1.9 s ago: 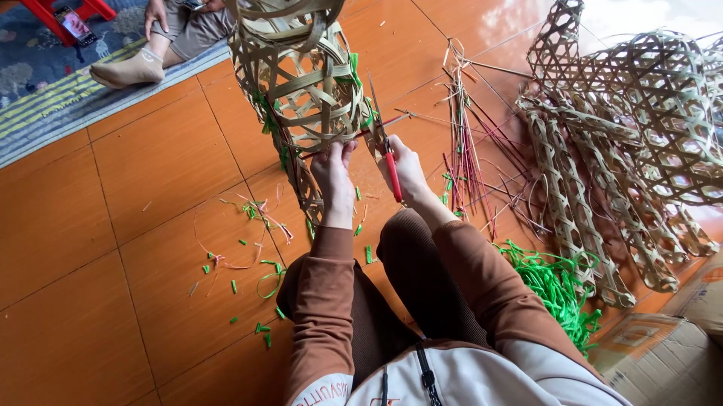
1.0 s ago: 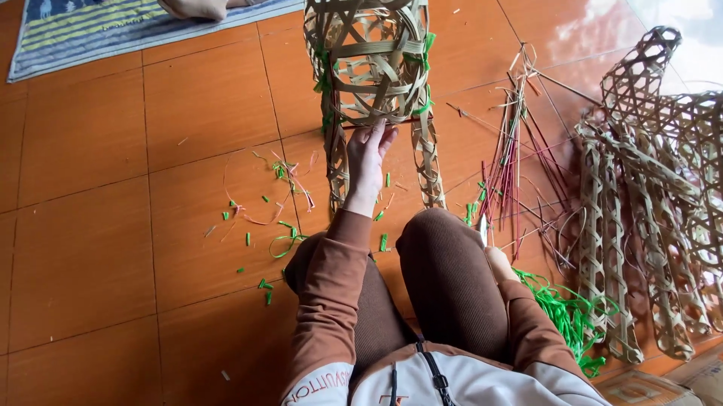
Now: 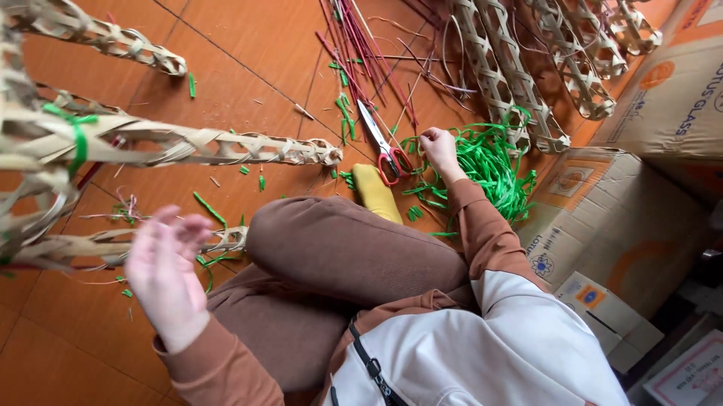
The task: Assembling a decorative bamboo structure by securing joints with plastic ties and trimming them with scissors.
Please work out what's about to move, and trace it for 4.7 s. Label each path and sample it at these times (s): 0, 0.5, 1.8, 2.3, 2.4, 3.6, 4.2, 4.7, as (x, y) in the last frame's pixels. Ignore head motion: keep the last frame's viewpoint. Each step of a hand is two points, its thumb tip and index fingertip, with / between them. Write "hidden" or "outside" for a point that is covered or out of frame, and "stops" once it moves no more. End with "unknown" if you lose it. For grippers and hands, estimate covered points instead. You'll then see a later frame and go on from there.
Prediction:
woven bamboo horse frame: (45, 141) (45, 141) (45, 141) (45, 141) (45, 141) (45, 141) outside (22, 40)
long green plastic tie: hidden (428, 147) (334, 188) (215, 227) (200, 230) (131, 189) (130, 163) (147, 153)
left hand: (169, 227)/(172, 210) (280, 224)/(273, 205) (218, 282)/(235, 277) (234, 218)/(234, 217) (198, 239)/(204, 235) (134, 169)/(130, 164) (132, 157)/(129, 152) (150, 133)/(152, 124)
right hand: (422, 139)/(420, 141) (421, 155)/(431, 157) (450, 90)/(451, 92) (205, 257)/(154, 217) (193, 225)/(185, 210) (121, 238)/(113, 248) (139, 185)/(151, 172) (132, 190)/(157, 174)

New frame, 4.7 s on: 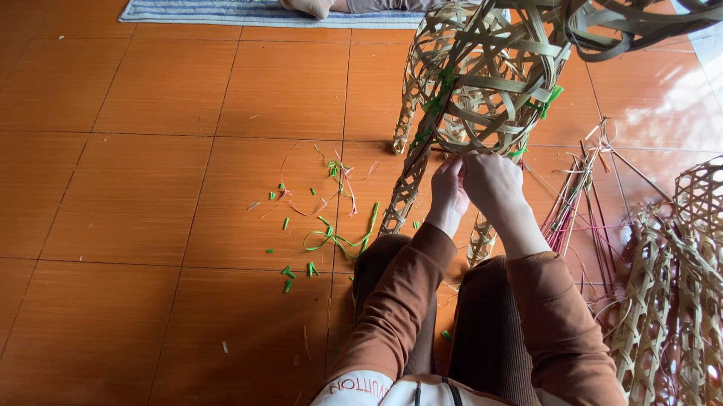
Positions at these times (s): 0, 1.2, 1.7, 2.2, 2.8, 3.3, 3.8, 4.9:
woven bamboo horse frame: (486, 85) (500, 79) stops
left hand: (462, 154)/(461, 152) (472, 163)/(464, 158) (467, 157)/(469, 153) (469, 166)/(474, 159) (461, 160)/(469, 164) (463, 163)/(468, 159) (462, 160)/(466, 160) (458, 170)/(449, 175)
right hand: (466, 167)/(473, 173) (466, 162)/(460, 168) (464, 159)/(456, 161) (474, 166)/(471, 166) (472, 160)/(473, 162) (474, 163)/(469, 155) (471, 163)/(472, 162) (489, 159)/(478, 163)

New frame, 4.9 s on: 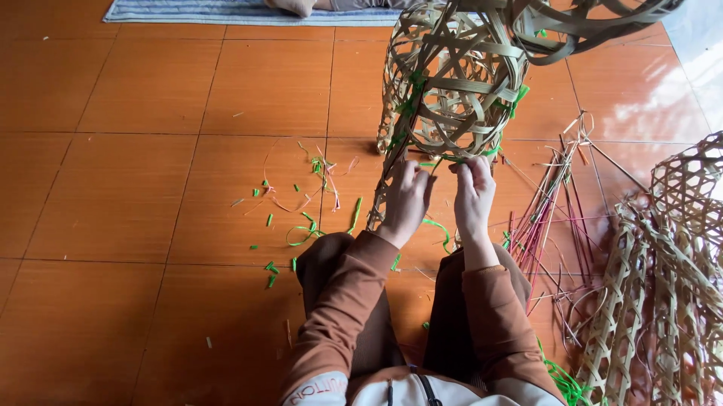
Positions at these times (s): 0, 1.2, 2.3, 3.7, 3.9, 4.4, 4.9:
long green plastic tie: (447, 161) (470, 228) (449, 183) (446, 160) (444, 157) (437, 204) (439, 209)
left hand: (433, 175)/(425, 180) (471, 184)/(466, 181) (438, 167)/(454, 167) (440, 166)/(442, 157) (438, 163)/(443, 157) (424, 175)/(431, 166) (428, 169)/(428, 161)
right hand: (460, 163)/(450, 167) (467, 183)/(468, 184) (450, 181)/(446, 186) (449, 167)/(446, 163) (448, 167)/(443, 161) (440, 172)/(437, 169) (454, 172)/(443, 167)

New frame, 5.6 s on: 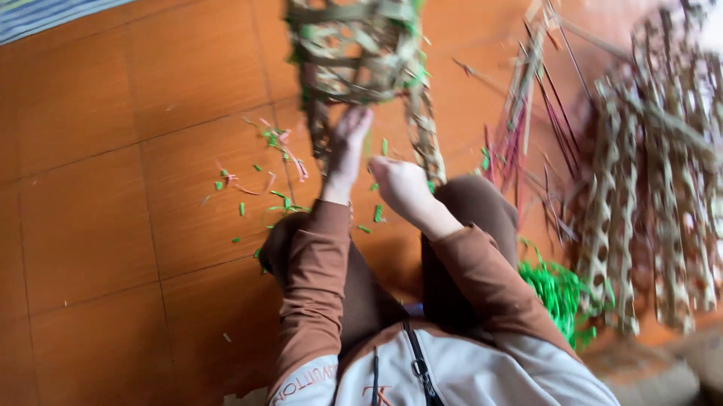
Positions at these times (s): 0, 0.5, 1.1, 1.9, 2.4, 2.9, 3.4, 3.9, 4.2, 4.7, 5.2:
woven bamboo horse frame: (356, 51) (378, 64) (361, 34) (322, 3) (322, 3) (322, 3) (322, 3) (322, 3) (322, 3) (325, 10) (299, 7)
red-handled scissors: hidden (505, 207) (485, 229) (450, 166) (401, 120) (491, 166) hidden hidden hidden hidden hidden
long green plastic tie: (371, 141) (405, 166) (415, 169) (380, 162) (378, 161) (382, 171) (384, 184) (379, 159) (402, 139) (396, 155) (404, 116)
left hand: (371, 112)/(370, 101) (342, 111)/(344, 103) (349, 111)/(348, 119) (361, 109)/(367, 113) (360, 113)/(367, 115) (374, 135)/(376, 137) (390, 172)/(390, 169) (326, 131)/(324, 130) (286, 118)/(282, 96) (309, 129)/(300, 78) (326, 137)/(315, 100)
right hand: (373, 167)/(378, 175) (532, 222)/(527, 230) (481, 251)/(496, 235) (450, 199)/(452, 172) (387, 138)/(401, 130) (491, 176)/(496, 193) (508, 177)/(508, 180) (384, 178)/(391, 194) (408, 155)/(415, 164) (404, 170)/(411, 171) (411, 126)/(412, 125)

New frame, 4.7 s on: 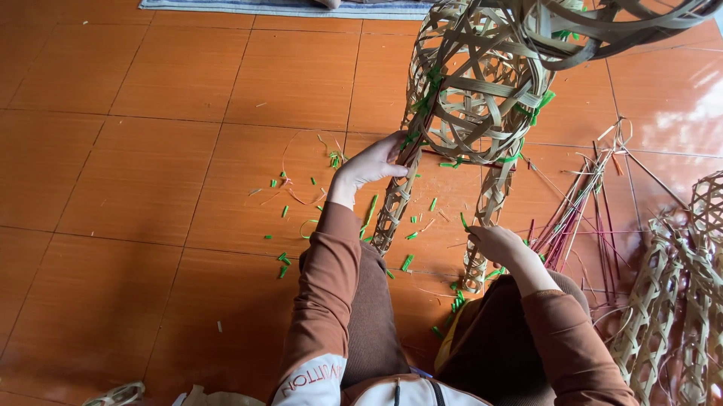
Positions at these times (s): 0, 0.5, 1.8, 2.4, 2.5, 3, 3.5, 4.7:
woven bamboo horse frame: (483, 90) (456, 79) (419, 88) (417, 81) (418, 78) (423, 79) (431, 73) (402, 83)
long green plastic tie: (464, 222) (481, 191) (482, 174) (479, 170) (479, 169) (475, 175) (461, 185) (421, 176)
left hand: (408, 173)/(417, 129) (422, 185)/(424, 152) (461, 163)/(448, 151) (450, 160)/(447, 120) (449, 158)/(448, 118) (453, 155)/(455, 126) (429, 145)/(432, 130) (401, 167)/(403, 164)
right hand: (469, 238)/(472, 242) (485, 202)/(484, 201) (448, 193)/(472, 199) (446, 190)/(467, 191) (445, 190)/(465, 187) (447, 191)/(466, 190) (441, 208)/(455, 186) (423, 193)/(427, 203)

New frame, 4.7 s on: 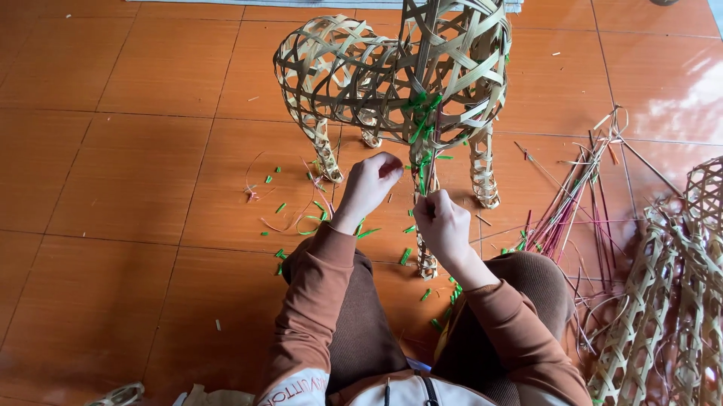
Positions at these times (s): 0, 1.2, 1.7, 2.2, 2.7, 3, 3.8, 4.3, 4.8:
long green plastic tie: (421, 180) (425, 184) (421, 191) (439, 197) (391, 210) (478, 243) (435, 185) (430, 182) (427, 181)
left hand: (401, 171)/(402, 168) (411, 177)/(411, 174) (422, 197)/(419, 199) (339, 137)/(343, 144) (257, 145)/(251, 145) (450, 250)/(450, 245) (385, 179)/(383, 178) (400, 164)/(406, 157) (403, 165)/(406, 160)
right hand: (423, 198)/(428, 208) (428, 198)/(429, 195) (418, 217)/(419, 208) (532, 246)/(535, 234) (573, 370)/(584, 356) (464, 257)/(459, 223) (442, 189)/(441, 184) (436, 178)/(437, 179) (433, 178)/(437, 180)

